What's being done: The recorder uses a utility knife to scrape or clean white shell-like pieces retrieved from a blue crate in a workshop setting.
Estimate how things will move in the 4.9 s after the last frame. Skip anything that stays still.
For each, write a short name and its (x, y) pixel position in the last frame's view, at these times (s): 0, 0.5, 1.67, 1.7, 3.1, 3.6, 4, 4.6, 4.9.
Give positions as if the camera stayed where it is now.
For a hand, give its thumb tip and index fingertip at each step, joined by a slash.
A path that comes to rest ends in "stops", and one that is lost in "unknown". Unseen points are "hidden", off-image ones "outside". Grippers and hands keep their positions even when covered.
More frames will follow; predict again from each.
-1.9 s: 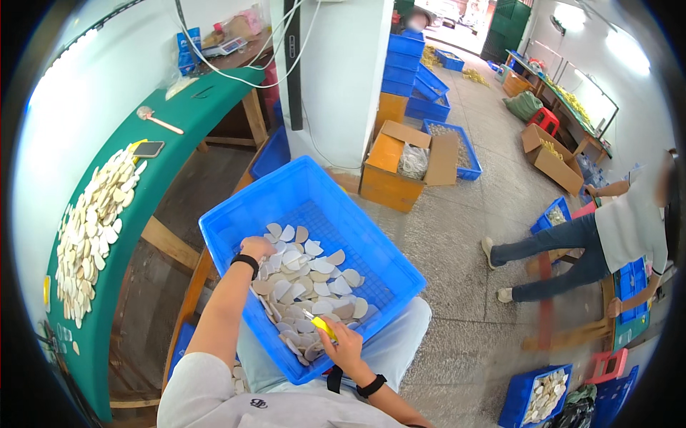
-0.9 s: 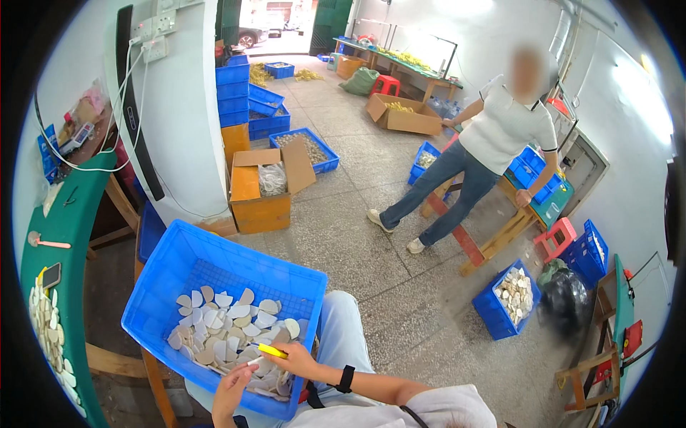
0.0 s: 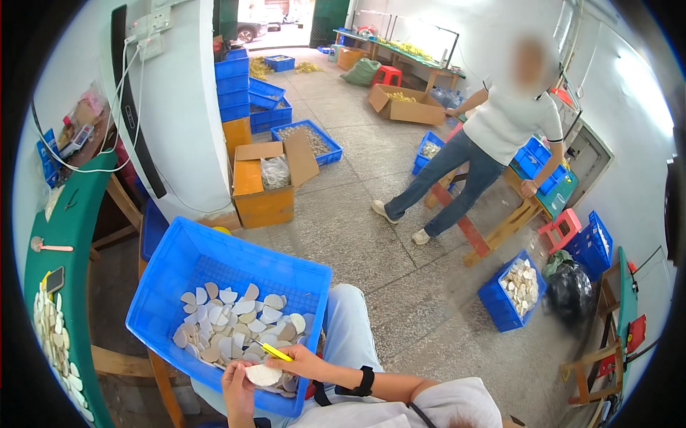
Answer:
yellow utility knife: (275, 352) (271, 352) (285, 330) (283, 332) (263, 366) (269, 359) (266, 371) stops
white half-round shell piece: (263, 374) (257, 373) (232, 371) (231, 373) (240, 377) (234, 384) (235, 373) (240, 376) (242, 377)
left hand: (237, 366)/(246, 365) (230, 364)/(246, 361) (217, 362)/(231, 372) (216, 363)/(230, 372) (242, 367)/(248, 375) (209, 365)/(236, 381) (242, 368)/(244, 370) (246, 370)/(250, 374) (247, 367)/(251, 375)
right hand: (267, 363)/(267, 367) (263, 361)/(264, 366) (287, 344)/(281, 336) (287, 345)/(281, 335) (272, 372)/(257, 356) (275, 365)/(263, 350) (275, 378)/(259, 362) stops

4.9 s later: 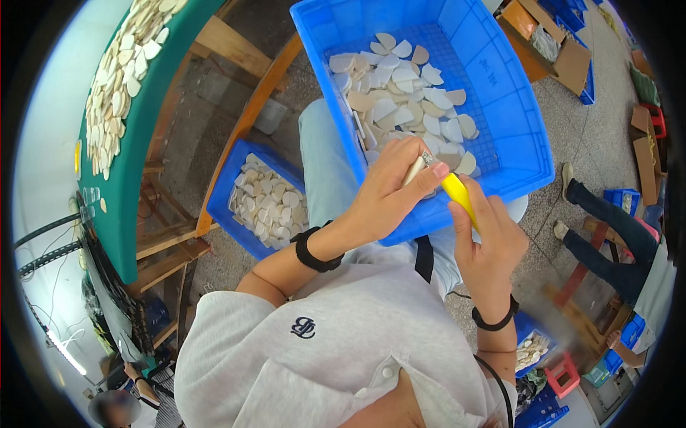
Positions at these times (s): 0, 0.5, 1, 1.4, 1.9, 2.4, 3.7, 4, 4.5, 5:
yellow utility knife: (456, 190) (450, 197) (476, 181) (471, 187) (449, 194) (461, 186) (445, 167) (445, 171) (441, 173) (440, 177)
white half-round shell piece: (415, 170) (414, 170) (407, 176) (402, 175) (417, 166) hidden hidden hidden hidden hidden
left hand: (442, 171)/(425, 177) (438, 174)/(423, 178) (416, 145)/(415, 183) (400, 120)/(408, 176) (437, 163)/(432, 177) (420, 144)/(418, 176) (98, 44)/(115, 32) (217, 27)/(231, 25) (407, 85)/(404, 74) (373, 98)/(370, 98)
right hand: (453, 207)/(465, 180) (449, 213)/(459, 186) (469, 193)/(481, 171) (470, 197)/(479, 178) (447, 210)/(460, 183) (456, 199)/(469, 177) (444, 176)/(452, 165) (445, 181)/(452, 169) (438, 179)/(449, 165) (437, 183)/(447, 170)

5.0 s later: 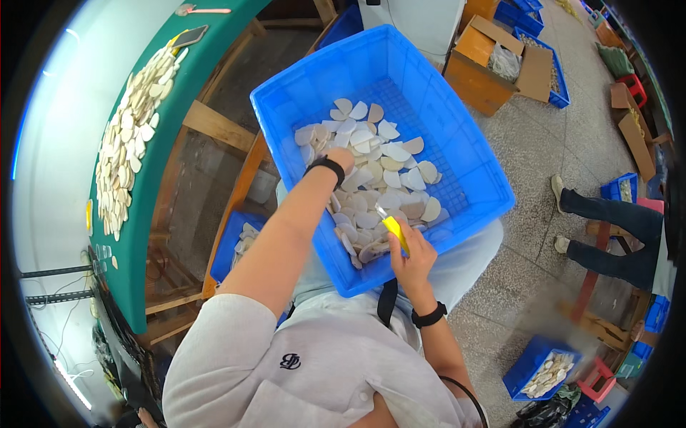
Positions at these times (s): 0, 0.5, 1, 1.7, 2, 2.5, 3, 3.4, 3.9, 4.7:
yellow utility knife: (393, 228) (465, 220) (425, 225) (392, 247) (390, 249) (389, 238) (386, 248) (381, 245) (380, 238) (387, 238)
beige half-round shell piece: hidden (423, 221) (392, 221) (345, 224) (349, 226) (348, 224) (346, 223) (342, 228) (345, 223) (334, 225)
left hand: (339, 163)/(338, 163) (400, 214)/(417, 224) (397, 243)/(414, 209) (360, 225)/(364, 226) (367, 231)/(363, 232) (369, 221)/(359, 231) (368, 227)/(360, 229) (365, 224)/(358, 232) (366, 214)/(361, 231) (326, 189)/(346, 225)
right hand: (392, 234)/(399, 221) (437, 224)/(448, 213) (396, 240)/(408, 218) (394, 262)/(400, 235) (392, 266)/(397, 235) (392, 256)/(398, 230) (387, 261)/(390, 234) (385, 263)/(391, 235) (386, 253)/(391, 228) (392, 250)/(399, 228)

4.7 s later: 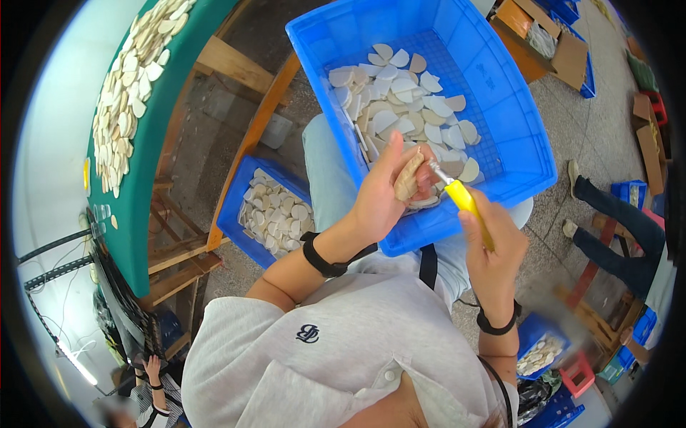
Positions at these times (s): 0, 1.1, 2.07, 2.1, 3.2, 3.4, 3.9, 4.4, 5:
yellow utility knife: (461, 198) (463, 193) (445, 208) (445, 209) (490, 187) (489, 190) (488, 192) (459, 209) (456, 210)
beige half-round shell piece: (407, 178) (414, 171) (410, 182) (410, 182) (403, 183) (408, 180) (412, 181) (423, 172) (419, 178)
left hand: (403, 135)/(420, 179) (424, 164)/(421, 189) (435, 180)/(424, 181) (434, 180)/(423, 181) (401, 143)/(405, 182) (397, 141)/(417, 183) (402, 155)/(432, 180) (438, 180)/(442, 177) (443, 184)/(432, 187)
right hand: (465, 212)/(475, 189) (457, 213)/(469, 188) (443, 226)/(460, 198) (442, 226)/(459, 197) (487, 199)/(495, 184) (489, 203)/(494, 187) (484, 206)/(491, 187) (460, 224)/(469, 197) (458, 228)/(468, 198)

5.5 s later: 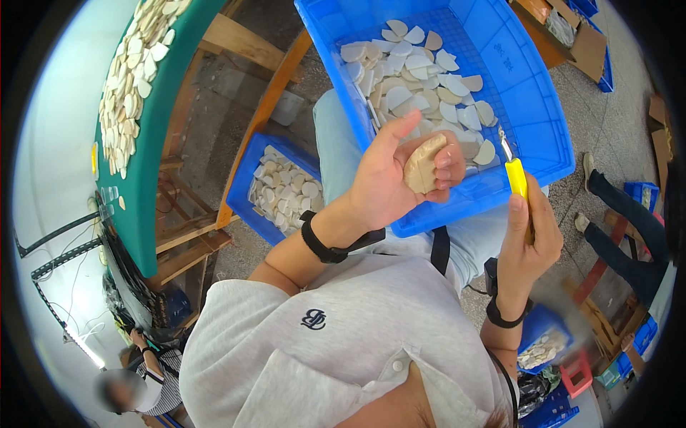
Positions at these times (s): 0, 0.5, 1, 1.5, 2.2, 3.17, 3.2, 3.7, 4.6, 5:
yellow utility knife: (517, 180) (482, 190) (473, 192) (503, 173) (502, 168) (479, 176) (488, 173) (478, 162) (473, 196) (471, 195)
beige half-round shell piece: (423, 165) (433, 158) (440, 152) (428, 161) (429, 157) (434, 154) (434, 155) (421, 169) (434, 160) (432, 161)
left hand: (406, 107)/(432, 162) (444, 156)/(453, 168) (461, 166)/(458, 160) (427, 117)/(439, 161) (431, 145)/(447, 163) (451, 147)/(440, 162) (445, 138)/(440, 164) (418, 115)/(436, 167) (465, 175)/(445, 169) (463, 173)/(442, 170)
right hand: (513, 195)/(525, 173) (486, 205)/(498, 179) (472, 209)/(484, 182) (493, 190)/(507, 169) (500, 181)/(507, 164) (474, 193)/(489, 169) (476, 191)/(490, 168) (480, 172)/(486, 161) (470, 211)/(483, 182) (468, 210)/(482, 181)

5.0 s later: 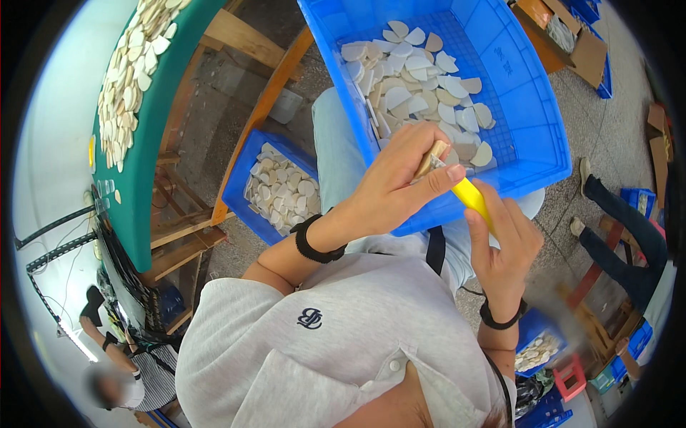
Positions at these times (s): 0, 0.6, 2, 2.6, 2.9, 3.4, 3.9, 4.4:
yellow utility knife: (468, 195) (503, 184) (454, 156) (451, 155) (447, 158) stops
beige half-round shell piece: (431, 159) (420, 166) (207, 55) hidden hidden hidden hidden hidden
left hand: (462, 172)/(440, 169) (405, 104)/(433, 165) (184, 54)/(202, 35) (298, 37)/(311, 28) (373, 74)/(378, 62) (378, 85)/(379, 81) (379, 81)/(381, 76) (383, 76)/(382, 74)
right hand: (465, 210)/(480, 181) (498, 199)/(508, 179) (460, 163)/(464, 155) (454, 164)/(459, 154) (450, 170)/(457, 157) (445, 171)/(452, 160) stops

